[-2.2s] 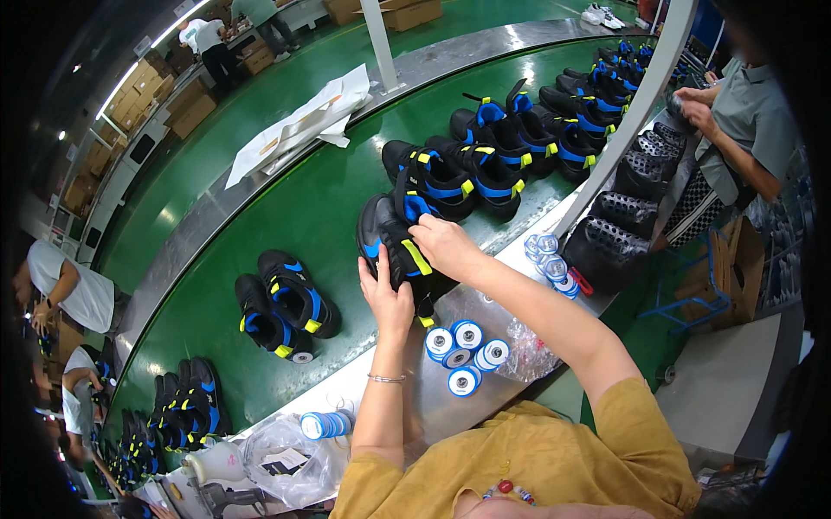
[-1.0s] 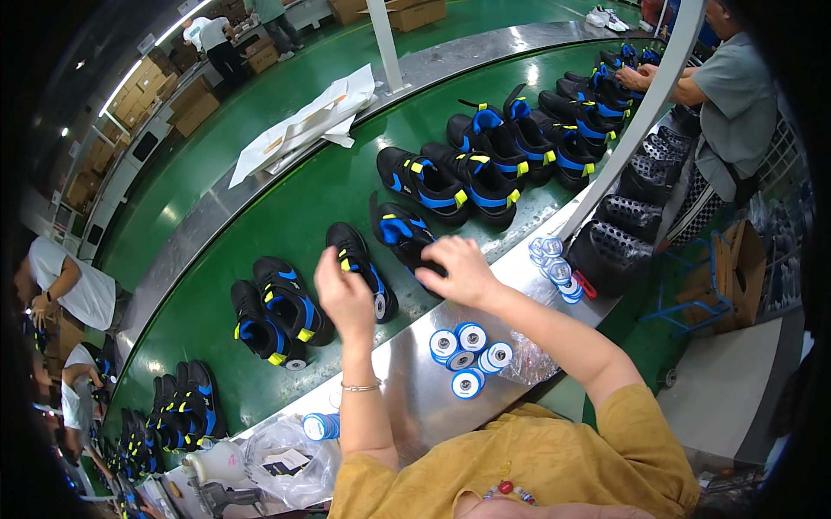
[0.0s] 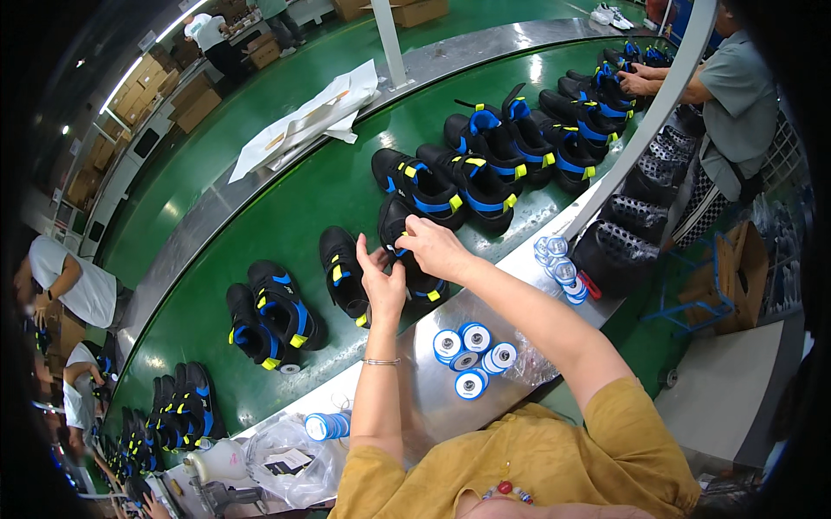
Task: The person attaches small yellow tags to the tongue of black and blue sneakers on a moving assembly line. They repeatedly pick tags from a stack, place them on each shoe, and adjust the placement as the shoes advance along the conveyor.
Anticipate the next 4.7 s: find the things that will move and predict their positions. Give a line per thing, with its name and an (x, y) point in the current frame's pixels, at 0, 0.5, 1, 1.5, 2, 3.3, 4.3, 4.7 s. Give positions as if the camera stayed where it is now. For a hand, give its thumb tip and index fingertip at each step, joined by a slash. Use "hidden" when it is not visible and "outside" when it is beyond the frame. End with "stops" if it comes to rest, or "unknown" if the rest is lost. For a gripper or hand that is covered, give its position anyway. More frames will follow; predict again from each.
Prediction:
black and blue sneaker: (410, 252) (404, 256) (397, 259) (399, 260) (393, 264) (354, 270) stops
black and blue sneaker: (418, 186) (418, 186) (418, 186) (418, 186) (418, 186) (485, 174) (476, 210) (476, 210)
black and blue sneaker: (469, 187) (469, 187) (469, 187) (469, 187) (469, 187) (513, 143) (516, 190) (516, 190)
thin clear plastic tag fastener: hidden hidden hidden hidden hidden hidden (546, 284) (582, 236)
left hand: (398, 263)/(364, 236) (394, 273)/(392, 264) (394, 269)/(378, 253) (390, 274)/(387, 266) (374, 284)/(369, 277) (513, 214)/(500, 207) (551, 341)/(548, 314) (549, 345)/(549, 320)
right hand: (414, 252)/(404, 245) (413, 257)/(403, 252) (401, 276)/(391, 265) (399, 212)/(401, 212) (410, 259)/(410, 257) (528, 168)/(513, 156) (542, 286)/(542, 282) (587, 231)/(589, 229)

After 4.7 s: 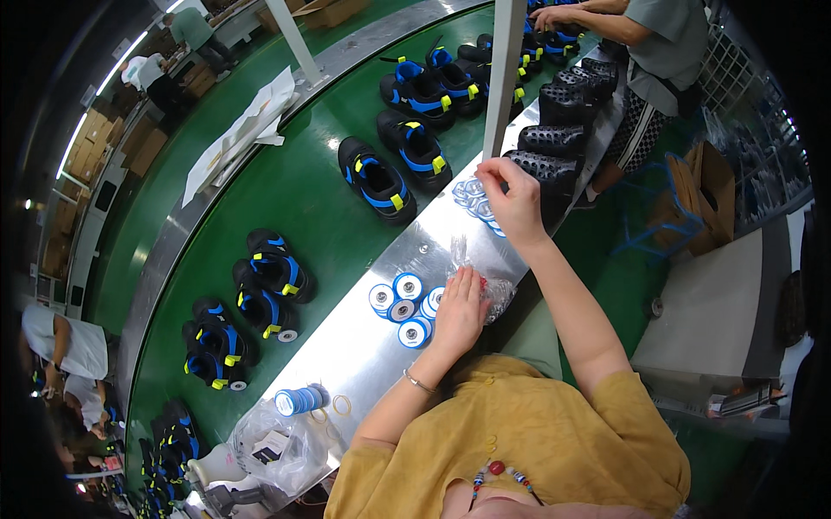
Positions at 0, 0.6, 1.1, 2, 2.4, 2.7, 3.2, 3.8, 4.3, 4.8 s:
round blue and white tag: hidden hidden hidden (408, 294) (412, 289) (415, 286) (417, 258) (406, 234) (398, 215) (402, 221)
thin clear plastic tag fastener: (476, 178) (434, 280) (433, 271) (417, 280) (409, 275) (413, 266) (407, 243) (406, 211) (385, 208) (394, 200)
left hand: (483, 299)/(475, 274) (443, 287)/(453, 290) (436, 294)/(430, 282) (403, 288)/(398, 288) (409, 282)/(407, 282) (408, 269)/(413, 271) (408, 243)/(409, 250) (387, 219)/(387, 220) (368, 218)/(369, 218) (392, 209)/(394, 208)
right hand: (481, 172)/(483, 169) (441, 285)/(433, 277) (454, 257)/(445, 263) (424, 283)/(425, 284) (417, 272)/(421, 275) (423, 266)/(425, 267) (420, 249)/(417, 241) (426, 209)/(424, 209) (410, 201)/(406, 199) (400, 197)/(395, 194)

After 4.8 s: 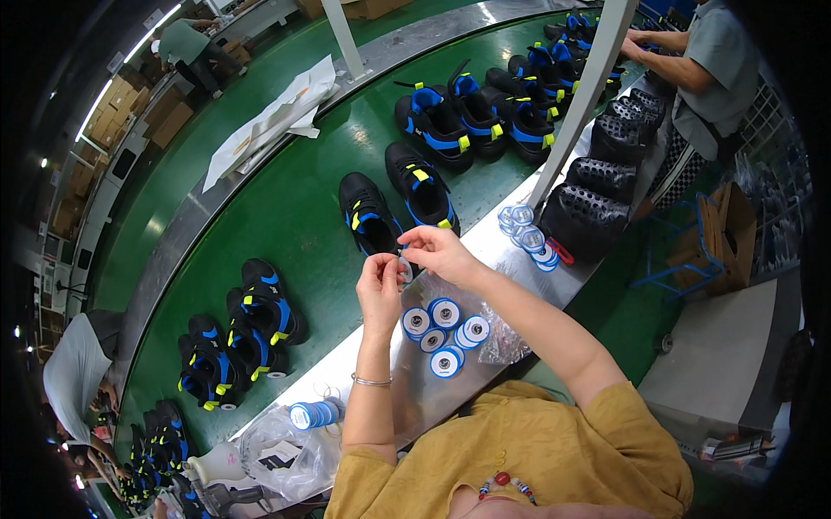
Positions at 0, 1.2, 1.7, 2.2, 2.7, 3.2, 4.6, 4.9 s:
round blue and white tag: hidden hidden hidden hidden hidden (468, 289) (485, 273) (487, 239)
thin clear plastic tag fastener: (397, 250) (389, 268) (386, 271) hidden hidden hidden hidden hidden
thin clear plastic tag fastener: hidden hidden hidden hidden (519, 244) (506, 251) (487, 252) (479, 229)
left hand: (395, 260)/(397, 258) (387, 276)/(379, 253) (387, 276)/(377, 253) (368, 280)/(371, 278) (535, 322)/(532, 296) (468, 296)/(463, 274) (484, 252)/(482, 256) (480, 229)/(478, 235)
right hand: (404, 249)/(399, 243) (394, 269)/(395, 267) (390, 276)/(393, 274) (514, 229)/(516, 232) (527, 236)/(525, 237) (510, 247)/(509, 251) (495, 252)/(493, 253) (489, 238)/(487, 237)

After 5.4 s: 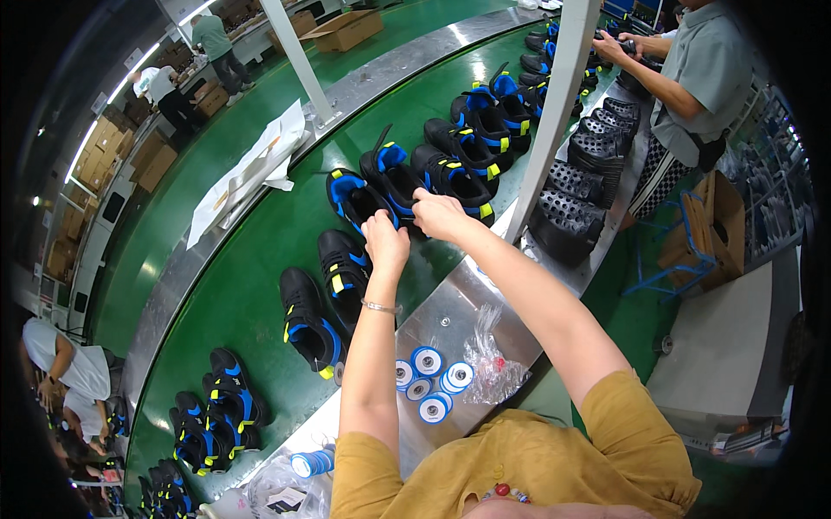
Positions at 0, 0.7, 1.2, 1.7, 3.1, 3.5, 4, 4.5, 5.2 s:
black and blue sneaker: (360, 208) (387, 248) (385, 250) (377, 246) (377, 246) (377, 246) (380, 254) (375, 261) (373, 263)
black and blue sneaker: (397, 184) (414, 209) stops
thin clear plastic tag fastener: (424, 298) (437, 276) (424, 281) (416, 267) (407, 283) (405, 285) hidden hidden hidden
left hand: (399, 229)/(386, 214) (421, 287)/(417, 283) (416, 286)/(417, 286) (418, 273)/(416, 276) (409, 290)/(398, 259) (408, 290)/(392, 258) (358, 254)/(371, 242) (385, 259)/(384, 251) (369, 263)/(349, 258)
right hand: (418, 222)/(423, 217) (451, 280)/(454, 278) (436, 284)/(435, 278) (423, 260)/(419, 260) (413, 284)/(411, 283) (409, 288)/(411, 285) (391, 237)/(382, 217) (393, 250)/(371, 227) (366, 264)/(356, 253)

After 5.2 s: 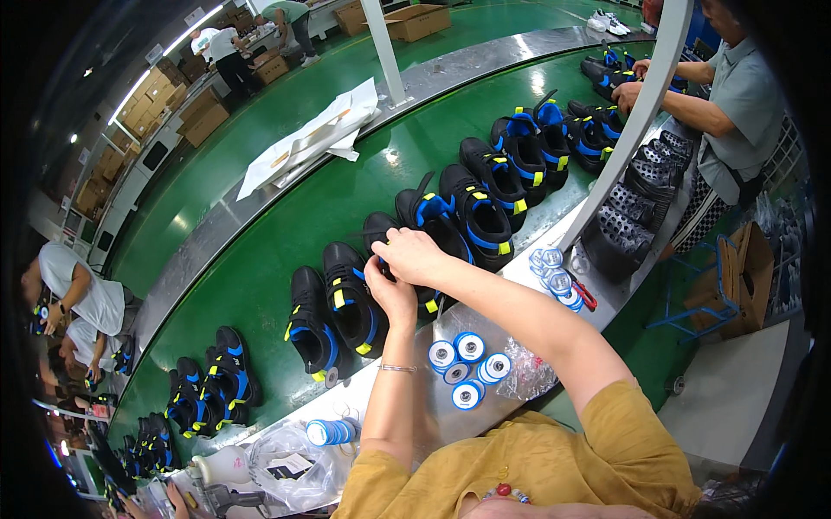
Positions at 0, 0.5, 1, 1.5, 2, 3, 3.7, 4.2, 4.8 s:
black and blue sneaker: (400, 266) (396, 258) (395, 246) (389, 256) (378, 271) (359, 271) stops
black and blue sneaker: (434, 224) (434, 224) (434, 224) (434, 224) (416, 245) (410, 249) (408, 250) (403, 255) (397, 257)
round blue and white tag: hidden hidden (453, 312) (438, 319) (433, 319) (405, 320) stops
left hand: (397, 263)/(376, 254) (412, 276)/(384, 256) (417, 279)/(398, 249) (416, 283)/(372, 266) (381, 287)/(361, 276) (390, 258)/(373, 235) (398, 264)/(394, 248) (397, 275)/(391, 264) (389, 270)/(385, 255)
right hand: (393, 265)/(385, 251) (418, 283)/(410, 267) (422, 244)/(411, 231) (415, 270)/(396, 255) (432, 270)/(425, 249) (426, 239)/(423, 240) (417, 245)/(406, 242) (405, 263)/(396, 254) (418, 242)/(419, 232)

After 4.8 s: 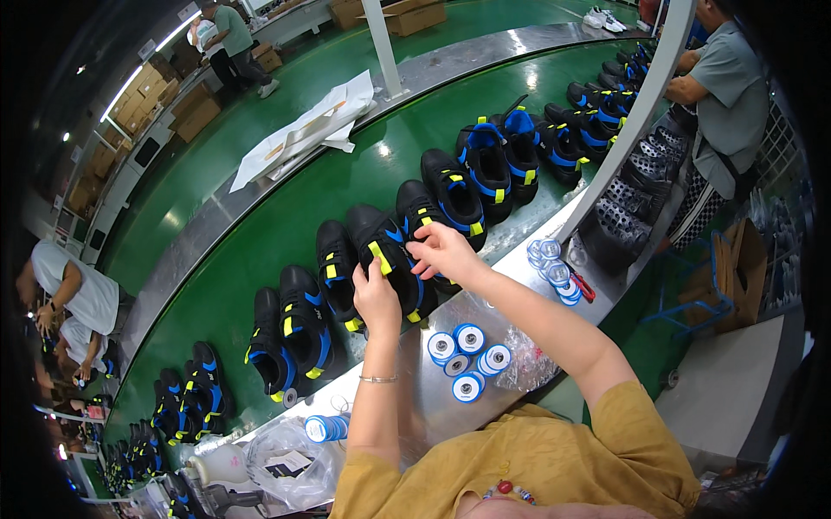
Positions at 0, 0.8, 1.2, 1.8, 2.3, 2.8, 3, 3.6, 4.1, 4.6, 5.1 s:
black and blue sneaker: (387, 259) (374, 262) (367, 261) (378, 268) stops
round blue and white tag: hidden hidden (462, 357) (462, 357) (462, 357) (466, 348) (468, 337) (475, 331) (477, 327) (473, 328) (464, 271)
thin clear plastic tag fastener: hidden hidden hidden (532, 292) (554, 234) (521, 293) (514, 299) (474, 320) (476, 316) (466, 317) (444, 289)
left hand: (379, 273)/(375, 257) (362, 294)/(355, 285) (348, 271)/(343, 262) (540, 344)/(539, 318) (545, 349)/(545, 325) (462, 347)/(452, 346) (460, 337)/(455, 332) (471, 324)/(466, 325) (473, 320)/(469, 319) (461, 309)/(466, 319) (423, 294)/(424, 293)
right hand: (411, 244)/(412, 232) (400, 277)/(400, 274) (448, 294)/(443, 286) (533, 287)/(532, 288) (573, 223)/(567, 223) (523, 292)/(524, 293) (519, 301)/(520, 303) (481, 318)/(483, 317) (484, 310)/(485, 309) (475, 321)/(475, 320) (459, 287)/(461, 286)

